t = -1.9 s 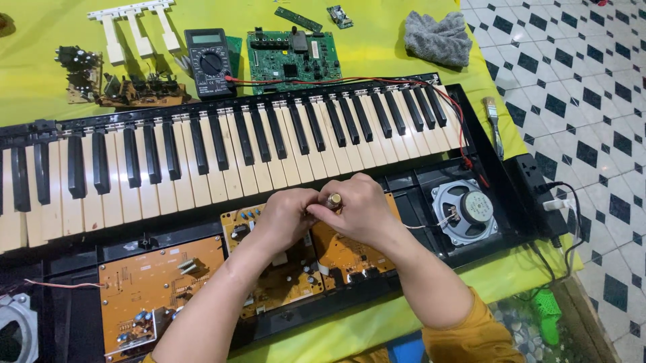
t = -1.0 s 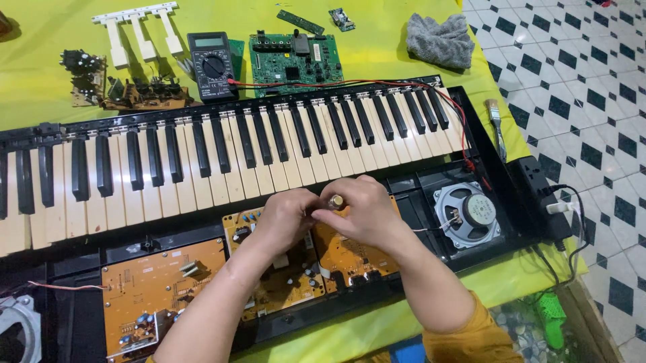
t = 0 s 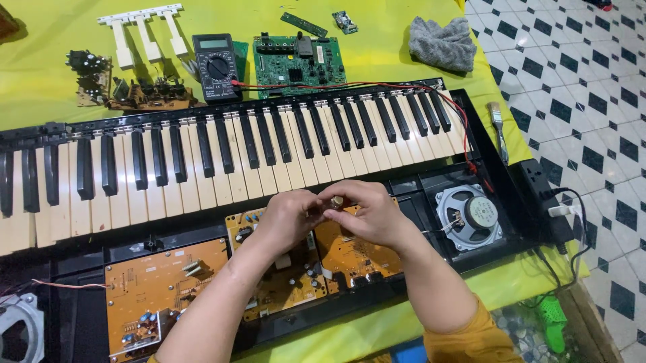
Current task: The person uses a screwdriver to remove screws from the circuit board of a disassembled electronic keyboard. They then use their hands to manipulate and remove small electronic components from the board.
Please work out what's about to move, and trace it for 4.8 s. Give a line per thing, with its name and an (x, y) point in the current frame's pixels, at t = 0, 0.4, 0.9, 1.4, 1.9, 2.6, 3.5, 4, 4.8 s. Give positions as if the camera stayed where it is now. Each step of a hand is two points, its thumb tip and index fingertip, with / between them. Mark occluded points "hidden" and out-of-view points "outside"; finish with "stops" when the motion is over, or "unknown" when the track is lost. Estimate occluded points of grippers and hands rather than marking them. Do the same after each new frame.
clear-handled screwdriver with brass cap: (335, 203) (337, 203) (333, 202) (334, 204) (328, 209) (323, 210) (332, 203) (339, 202) (324, 202)
left hand: (321, 217)/(319, 215) (328, 216)/(324, 206) (324, 214)/(321, 209) (324, 214)/(333, 201) (324, 221)/(330, 209) (334, 220)/(335, 205) (326, 216)/(328, 197) (328, 214)/(330, 200) (330, 210)/(325, 199)

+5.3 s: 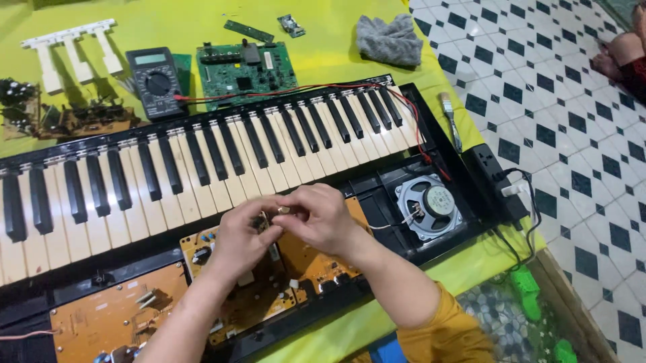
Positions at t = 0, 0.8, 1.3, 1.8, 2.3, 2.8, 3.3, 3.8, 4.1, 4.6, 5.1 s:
clear-handled screwdriver with brass cap: (282, 211) (288, 216) (309, 197) (319, 199) (332, 245) (337, 250) (335, 251) (333, 249) (337, 248) stops
left hand: (290, 225)/(282, 211) (290, 226)/(286, 197) (252, 194)/(249, 187) (259, 201)/(256, 193) (259, 213)/(255, 201) (274, 226)/(273, 215) (281, 233)/(280, 223) (286, 242)/(284, 231) (300, 256)/(300, 247) (304, 256)/(302, 250) (308, 252)/(304, 247)
right hand: (274, 217)/(280, 201) (285, 225)/(289, 208) (298, 198)/(305, 193) (309, 198)/(316, 191) (330, 245)/(331, 232) (337, 253)/(335, 240) (331, 253)/(329, 240) (334, 252)/(333, 239) (341, 248)/(341, 237) stops

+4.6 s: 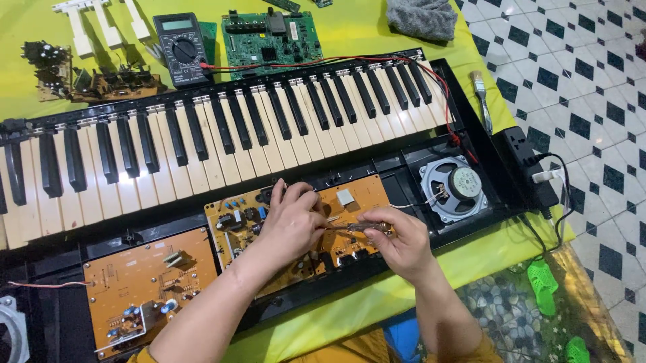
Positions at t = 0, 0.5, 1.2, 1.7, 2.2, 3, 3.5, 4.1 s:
clear-handled screwdriver with brass cap: (359, 227) (359, 228) (348, 220) (353, 218) (342, 223) (356, 228) (352, 232) (349, 233)
left hand: (322, 233)/(321, 227) (326, 229)/(323, 224) (326, 232)/(323, 229) (335, 235)/(331, 225) (333, 235)/(348, 209) (319, 223)/(316, 218) (337, 240)/(327, 237) (328, 236)/(324, 227)
right hand: (363, 227)/(362, 215) (360, 229)/(361, 218) (336, 226)/(342, 212) (334, 222)/(348, 214) (346, 228)/(348, 216) (350, 232)/(346, 222) (333, 238)/(339, 225) (331, 234)/(336, 221)

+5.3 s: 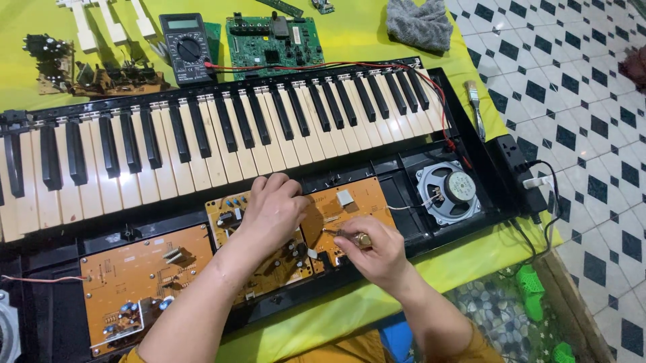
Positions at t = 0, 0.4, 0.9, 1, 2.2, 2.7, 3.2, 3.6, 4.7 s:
clear-handled screwdriver with brass cap: (350, 237) (349, 226) (347, 222) (352, 217) (348, 219) (349, 221) (349, 222) (351, 221) (343, 213)
left hand: (304, 217)/(301, 206) (336, 234)/(332, 228) (340, 229)/(332, 222) (337, 225)/(338, 213) (315, 218)/(318, 212) (341, 234)/(330, 229) (328, 228)/(321, 225) stops
right hand: (334, 236)/(345, 231) (344, 231)/(334, 220) (337, 228)/(332, 214) (341, 223)/(341, 209) (336, 221)/(339, 214) (337, 223)/(339, 215) (338, 226)/(337, 218) (342, 225)/(340, 216) (332, 218)/(333, 209)

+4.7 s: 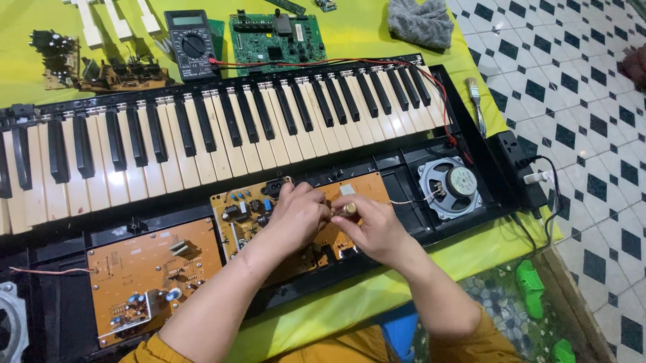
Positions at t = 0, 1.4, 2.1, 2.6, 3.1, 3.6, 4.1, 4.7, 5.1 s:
left hand: (332, 224)/(321, 220) (334, 225)/(333, 222) (338, 229)/(335, 224) (340, 228)/(338, 224) (334, 226)/(328, 224) (336, 230)/(326, 225) (336, 233)/(335, 226) (331, 227)/(328, 224) (336, 228)/(333, 220)

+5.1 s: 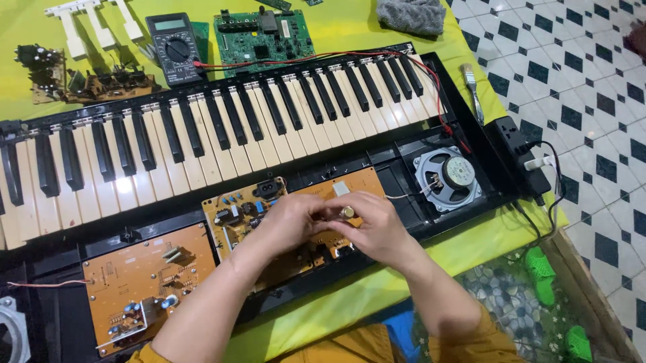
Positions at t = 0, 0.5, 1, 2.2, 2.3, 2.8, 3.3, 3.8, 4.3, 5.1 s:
clear-handled screwdriver with brass cap: (343, 213) (339, 209) (337, 210) (365, 217) (362, 217) (354, 220) (362, 219) (356, 220) stops
left hand: (332, 230)/(328, 222) (331, 231)/(327, 223) (328, 222)/(317, 222) (331, 221)/(318, 220) (331, 222)/(318, 220) (321, 223)/(313, 226) stops
right hand: (329, 220)/(326, 205) (330, 218)/(326, 200) (331, 218)/(326, 202) (353, 221)/(362, 208) (349, 221)/(357, 207) (343, 222)/(348, 212) (353, 220)/(358, 210) (344, 223)/(352, 212) stops

